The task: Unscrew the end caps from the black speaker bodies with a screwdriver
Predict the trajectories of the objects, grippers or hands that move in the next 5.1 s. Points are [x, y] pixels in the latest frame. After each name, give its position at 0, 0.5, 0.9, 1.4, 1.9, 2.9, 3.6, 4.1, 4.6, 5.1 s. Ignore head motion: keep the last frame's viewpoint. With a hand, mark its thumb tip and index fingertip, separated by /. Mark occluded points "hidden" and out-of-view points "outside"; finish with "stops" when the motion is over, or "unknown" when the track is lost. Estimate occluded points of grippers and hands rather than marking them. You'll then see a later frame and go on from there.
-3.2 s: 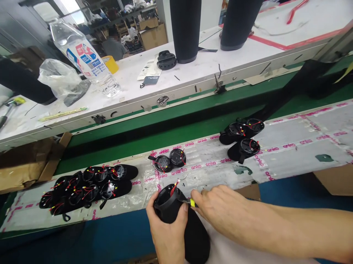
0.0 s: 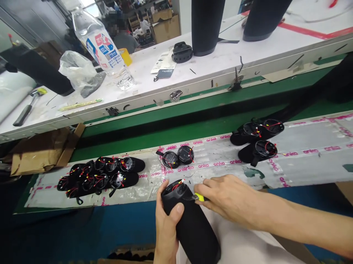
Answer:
black cylindrical speaker body: [190, 222] [192, 224] [193, 223] [188, 216] [188, 216] [193, 219] [195, 220] [193, 216] [194, 215] [198, 217]
yellow and black hand tool: [200, 197] [200, 197] [198, 196] [209, 198] [200, 193] [206, 194] [207, 193] [211, 184] [210, 189] [214, 189]
left hand: [181, 200]/[166, 181] [184, 203]/[170, 181] [184, 203]/[173, 181] [161, 195]/[169, 173] [170, 195]/[176, 186] [192, 198]/[187, 181] [195, 196]/[181, 180] [186, 193]/[184, 181] [192, 194]/[181, 175] [199, 194]/[186, 177]
right hand: [201, 199]/[203, 197] [213, 189]/[204, 192] [203, 194]/[202, 194] [190, 192]/[194, 190] [195, 204]/[197, 194] [219, 190]/[214, 194] [226, 188]/[216, 191] [203, 186]/[209, 184] [211, 189]/[213, 187] [226, 183]/[220, 183]

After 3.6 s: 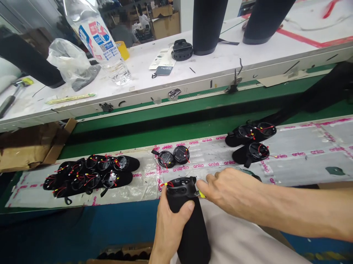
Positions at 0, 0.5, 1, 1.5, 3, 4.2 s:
black cylindrical speaker body: [189, 221] [187, 218] [188, 216] [192, 219] stops
yellow and black hand tool: [202, 194] [206, 186] [205, 190] [209, 190] [220, 180] [209, 191]
left hand: [190, 198]/[176, 181] [181, 195]/[178, 182] [187, 195]/[176, 176] [194, 195]/[181, 177] [199, 192]/[188, 175] [193, 191]/[182, 176]
right hand: [220, 188]/[211, 192] [198, 187]/[204, 185] [206, 189]/[208, 188] [221, 184]/[214, 184] [221, 175]/[216, 176] [210, 191]/[214, 191]

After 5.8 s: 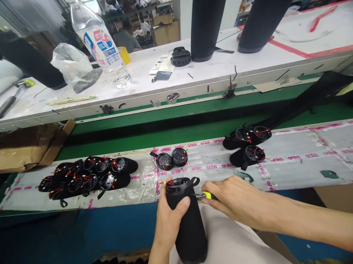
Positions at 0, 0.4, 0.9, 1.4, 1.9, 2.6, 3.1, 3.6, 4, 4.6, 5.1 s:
black cylindrical speaker body: [187, 221] [189, 219] [191, 221] [189, 221] [186, 214] [206, 155] [193, 148] [194, 151] stops
black cylindrical speaker body: [247, 156] [247, 156] [247, 156] [247, 156] [247, 156] [256, 147] [250, 149] [242, 175] [207, 195] [199, 214] [202, 222]
yellow and black hand tool: [208, 195] [203, 194] [203, 196] [200, 196] [211, 187] [252, 153] [248, 155] [258, 164] [230, 164] [213, 189] [214, 192]
left hand: [186, 195]/[171, 179] [187, 195]/[174, 179] [190, 199]/[174, 179] [188, 198]/[173, 179] [180, 192]/[168, 176] [207, 158]/[206, 141] [195, 152]/[191, 137] [222, 163]/[225, 155] [198, 179]/[191, 163] [195, 193]/[186, 171] [198, 197]/[185, 178]
right hand: [206, 198]/[214, 199] [204, 197]/[210, 198] [210, 195]/[215, 203] [204, 196]/[206, 199] [203, 190]/[199, 186] [251, 154]/[247, 154] [249, 155]/[246, 156] [243, 165]/[244, 168] [221, 168]/[216, 163] [211, 193]/[216, 192] [212, 195]/[219, 197]

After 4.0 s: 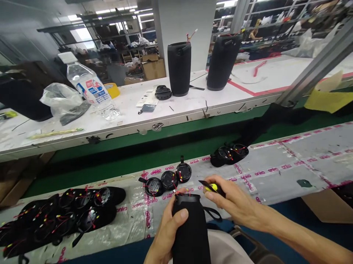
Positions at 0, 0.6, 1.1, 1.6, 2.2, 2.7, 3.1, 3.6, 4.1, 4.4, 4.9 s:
black cylindrical speaker body: [190, 231] [183, 253] [187, 261] [185, 262] outside outside outside [181, 262] [181, 262] [183, 263] [182, 260]
yellow and black hand tool: [214, 188] [202, 218] [203, 222] [207, 218] [205, 228] [204, 232] [198, 233] [196, 231] [198, 235] [197, 237] [197, 218]
left hand: [185, 210]/[181, 189] [183, 227]/[176, 199] [187, 231]/[175, 207] [176, 229]/[174, 205] [191, 238]/[176, 207] [193, 238]/[171, 210] [186, 234]/[169, 212] [183, 231]/[166, 210] [186, 237]/[167, 211] [184, 235]/[167, 213] [179, 234]/[165, 210]
right hand: [206, 194]/[203, 188] [200, 223]/[205, 222] [201, 226]/[209, 227] [200, 223]/[206, 225] [203, 230]/[209, 231] [212, 229]/[209, 234] [209, 229]/[206, 235] [194, 230]/[199, 232] [207, 228]/[204, 235] [211, 230]/[206, 239] [191, 225]/[197, 226]

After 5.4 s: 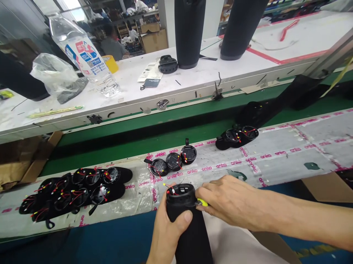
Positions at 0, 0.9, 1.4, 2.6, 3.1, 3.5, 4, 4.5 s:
black cylindrical speaker body: [190, 227] [192, 230] [190, 228] [188, 232] [188, 235] [186, 235] [185, 235] [185, 238]
yellow and black hand tool: [203, 202] [206, 205] [203, 203] [203, 206] [204, 212] [203, 207] [201, 208] [202, 212]
left hand: [190, 207]/[178, 187] [190, 206]/[175, 188] [190, 205]/[175, 187] [190, 210]/[175, 188] [191, 212]/[175, 192] [187, 214]/[172, 190] [185, 214]/[168, 187] [188, 215]/[173, 192]
right hand: [199, 204]/[206, 203] [205, 204]/[210, 206] [205, 203]/[209, 206] [200, 204]/[205, 205] [209, 205]/[210, 213] [200, 209]/[204, 206] [197, 213]/[203, 210] [200, 209]/[204, 210]

